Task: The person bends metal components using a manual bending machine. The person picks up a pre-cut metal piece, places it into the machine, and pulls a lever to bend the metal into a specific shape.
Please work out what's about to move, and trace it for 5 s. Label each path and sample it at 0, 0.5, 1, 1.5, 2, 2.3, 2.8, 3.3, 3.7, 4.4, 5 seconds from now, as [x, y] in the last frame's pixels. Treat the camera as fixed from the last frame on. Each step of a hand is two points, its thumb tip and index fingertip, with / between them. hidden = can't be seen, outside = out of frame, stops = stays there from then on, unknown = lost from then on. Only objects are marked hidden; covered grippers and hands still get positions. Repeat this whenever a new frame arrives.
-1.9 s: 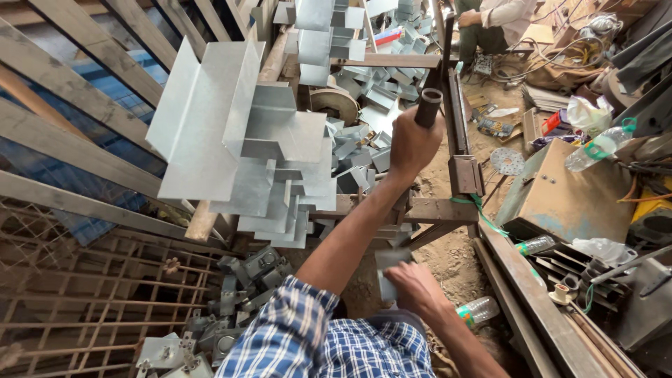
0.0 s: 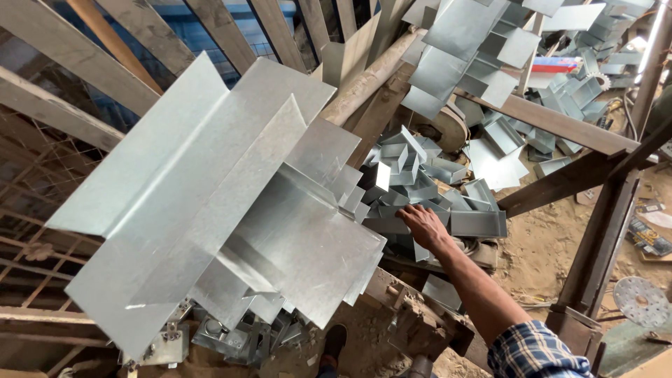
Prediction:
dark steel pipe lever of the bending machine: hidden hidden outside outside outside outside [501, 243] [502, 240] [503, 250] [501, 244] [499, 257]
flanged galvanized sheet metal piece: [200, 200] [200, 200] [200, 200] [161, 200] outside outside outside outside outside outside outside
right hand: [417, 223]/[397, 211] [423, 204]/[417, 190] [227, 200]/[300, 103] [147, 180]/[289, 82] outside outside outside outside outside outside/[415, 367] outside/[412, 366]

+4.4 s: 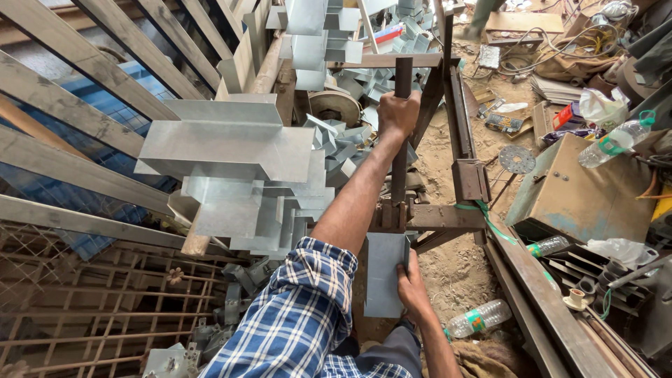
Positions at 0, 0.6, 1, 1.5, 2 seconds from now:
dark steel pipe lever of the bending machine: [401, 130] [402, 133] [396, 141] [413, 160] [417, 152]
left hand: [412, 94]/[411, 108] [413, 96]/[414, 111] [410, 109]/[411, 125] [433, 153]/[427, 164] [438, 150]/[430, 157]
right hand: [399, 264]/[401, 245] [398, 265]/[398, 244] [398, 268]/[402, 239] [403, 262]/[424, 233] [455, 104]/[438, 87]

